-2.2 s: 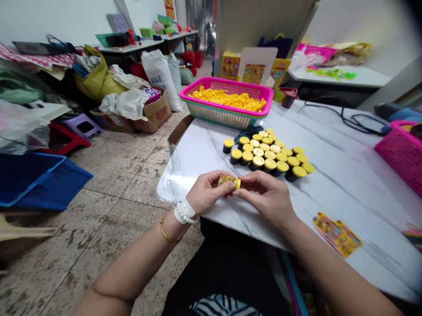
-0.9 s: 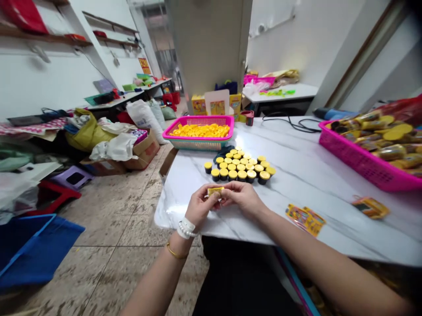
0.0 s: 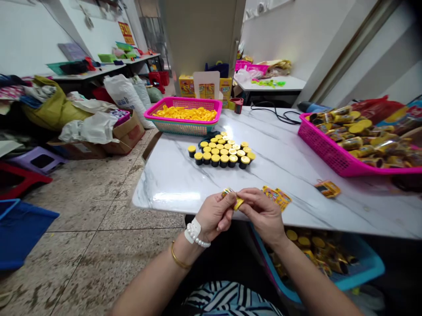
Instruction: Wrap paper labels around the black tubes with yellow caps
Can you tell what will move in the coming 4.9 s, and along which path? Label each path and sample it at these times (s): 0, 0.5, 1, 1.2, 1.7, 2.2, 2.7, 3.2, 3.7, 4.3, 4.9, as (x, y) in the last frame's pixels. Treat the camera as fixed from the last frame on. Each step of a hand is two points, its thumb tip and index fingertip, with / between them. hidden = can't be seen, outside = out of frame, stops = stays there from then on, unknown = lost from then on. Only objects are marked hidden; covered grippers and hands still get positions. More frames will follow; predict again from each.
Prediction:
yellow-capped tube with label: (233, 199) (251, 207) (260, 211) (280, 236) hidden hidden hidden hidden hidden hidden hidden
black tube with yellow cap: (198, 159) (198, 159) (198, 159) (198, 159) (198, 159) (198, 159) (198, 159) (198, 159) (193, 165) (196, 178) (200, 178)
yellow printed label: hidden hidden hidden hidden (266, 191) (227, 190) (214, 198) (196, 199) (173, 185) (186, 183) (187, 182)
left hand: (236, 191)/(234, 205) (252, 190)/(250, 208) (267, 209)/(265, 222) (287, 230)/(288, 243) (283, 235)/(281, 233) (231, 189)/(230, 195) (202, 195)/(206, 200) (198, 195)/(201, 201) (171, 184)/(172, 186) (182, 179)/(183, 180) (185, 181)/(186, 182)
right hand: (240, 203)/(239, 197) (256, 212)/(257, 208) (267, 224)/(268, 220) (290, 250)/(287, 243) (276, 195)/(272, 191) (235, 197)/(234, 184) (218, 186)/(220, 197) (202, 192)/(200, 196) (190, 167)/(191, 162) (194, 178)/(197, 172) (196, 177)/(202, 173)

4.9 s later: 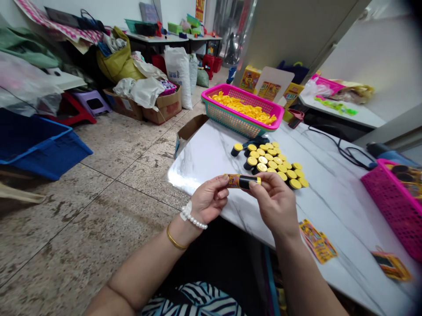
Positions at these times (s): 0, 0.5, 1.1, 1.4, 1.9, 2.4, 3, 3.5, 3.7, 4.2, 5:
black tube with yellow cap: (249, 183) (252, 188) (264, 212) (270, 217) (271, 210) (277, 207) (279, 225) (293, 246) (305, 267) hidden hidden
yellow printed label: (233, 181) (244, 186) (261, 210) (267, 213) (271, 207) (278, 205) (282, 223) (297, 243) (309, 265) hidden hidden
left hand: (231, 178)/(231, 180) (231, 187)/(228, 178) (272, 205)/(265, 200) (277, 221)/(277, 211) (278, 217)/(272, 207) (289, 214)/(280, 200) (293, 206)/(274, 218) (307, 231)/(292, 250) (317, 249)/(304, 270) (316, 261)/(305, 254) (259, 218)/(251, 190)
right hand: (251, 181)/(255, 179) (248, 197)/(257, 184) (270, 220)/(278, 204) (277, 225)/(283, 216) (279, 220)/(283, 212) (291, 219)/(289, 211) (296, 234)/(290, 222) (302, 255)/(313, 256) (309, 277)/(322, 267) (358, 305)/(347, 290) (320, 235)/(317, 235)

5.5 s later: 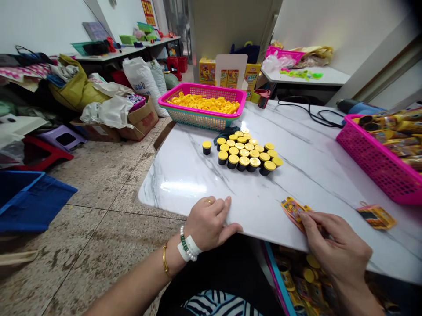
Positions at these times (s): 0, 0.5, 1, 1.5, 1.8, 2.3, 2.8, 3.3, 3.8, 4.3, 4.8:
black tube with yellow cap: (233, 162) (233, 162) (233, 162) (233, 162) (233, 162) (233, 162) (233, 162) (232, 163) (231, 174) (232, 183) (240, 198)
yellow printed label: (293, 211) (281, 200) (239, 224) (237, 218) (241, 219) (236, 216) (223, 215) (209, 190) (212, 183) (219, 184) (224, 198)
left hand: (241, 228)/(231, 199) (253, 215)/(253, 211) (241, 214)/(237, 225) (224, 216)/(225, 220) (232, 224)/(230, 227) (218, 221)/(218, 220) (222, 220)/(220, 221) (209, 187)/(207, 189) (211, 182)/(210, 183) (213, 177)/(215, 182) (227, 196)/(227, 187)
right hand: (303, 214)/(303, 211) (286, 209)/(285, 205) (244, 214)/(242, 224) (245, 214)/(243, 228) (248, 223)/(243, 229) (238, 218)/(237, 229) (226, 219)/(227, 232) (227, 167)/(233, 161) (232, 175)/(235, 163) (231, 186)/(236, 175) (238, 206)/(245, 193)

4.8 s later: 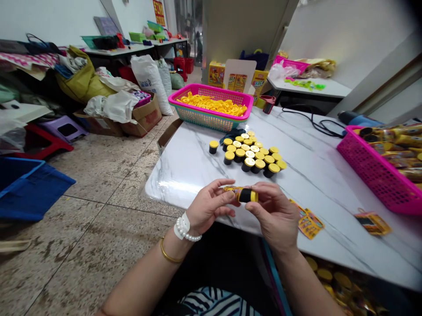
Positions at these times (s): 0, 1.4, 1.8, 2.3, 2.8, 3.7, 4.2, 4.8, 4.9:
black tube with yellow cap: (247, 196) (263, 220) (267, 221) (264, 221) (266, 226) (258, 221) (262, 229) (262, 229) (268, 240)
yellow printed label: (232, 194) (256, 219) (261, 219) (259, 219) (261, 225) (253, 219) (257, 228) (257, 226) (263, 237)
left hand: (237, 192)/(234, 185) (271, 231)/(268, 215) (270, 224)/(266, 216) (270, 223)/(265, 218) (269, 238)/(272, 220) (264, 219)/(259, 213) (271, 240)/(265, 221) (264, 233)/(258, 223) (266, 232)/(258, 232)
right hand: (245, 203)/(253, 190) (267, 233)/(274, 219) (271, 231)/(276, 218) (272, 232)/(275, 221) (270, 235)/(274, 223) (264, 230)/(267, 218) (268, 237)/(271, 225) (271, 243)/(273, 222) (276, 252)/(275, 228)

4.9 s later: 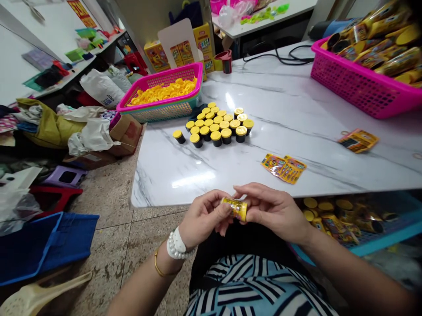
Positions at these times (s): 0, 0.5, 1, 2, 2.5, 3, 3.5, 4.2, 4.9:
black tube with yellow cap: (236, 209) (250, 221) (248, 213) (251, 226) (253, 225) (260, 232) hidden hidden hidden
yellow printed label: (232, 207) (247, 218) (244, 209) (249, 224) (252, 222) (257, 231) hidden hidden hidden
yellow printed label: hidden hidden hidden hidden hidden hidden hidden (229, 175) (214, 187)
left hand: (232, 203)/(233, 203) (242, 205)/(251, 214) (248, 203)/(247, 208) (253, 206)/(250, 226) (251, 208)/(251, 223) (258, 231)/(256, 215) (251, 231)/(250, 236) (228, 171)/(227, 174) (209, 182)/(210, 188)
right hand: (244, 217)/(237, 196) (256, 227)/(254, 219) (254, 223)/(253, 207) (260, 231)/(255, 229) (255, 233)/(254, 220) (270, 240)/(263, 235) (311, 213)/(307, 205) (235, 178)/(231, 177) (214, 182)/(216, 180)

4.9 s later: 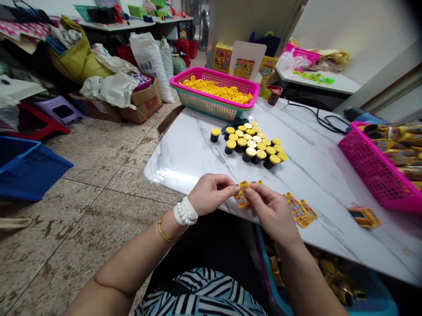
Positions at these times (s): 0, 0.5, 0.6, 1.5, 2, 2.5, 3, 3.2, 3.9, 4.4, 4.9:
black tube with yellow cap: (215, 135) (215, 135) (215, 135) (213, 137) (247, 191) (247, 197) (244, 201) (243, 205) (242, 212) (243, 213) (250, 219)
yellow printed label: (242, 196) (242, 193) (239, 194) (194, 172) (213, 188) (231, 191) (228, 194) (230, 195) (227, 204) (237, 208) (247, 214)
left hand: (243, 189)/(238, 195) (232, 197)/(234, 197) (232, 197)/(234, 195) (194, 170)/(195, 173) (215, 184)/(215, 187) (234, 185)/(230, 189) (229, 183)/(225, 192) (231, 185)/(227, 192) (238, 199)/(235, 194) (243, 210)/(237, 207) (259, 225)/(255, 212)
right hand: (246, 191)/(243, 190) (247, 193)/(242, 204) (244, 195)/(240, 206) (211, 135)/(212, 135) (248, 194)/(247, 181) (252, 198)/(251, 186) (246, 206)/(248, 195) (246, 213)/(248, 199) (244, 220)/(248, 205) (250, 223)/(255, 211) (258, 230)/(262, 216)

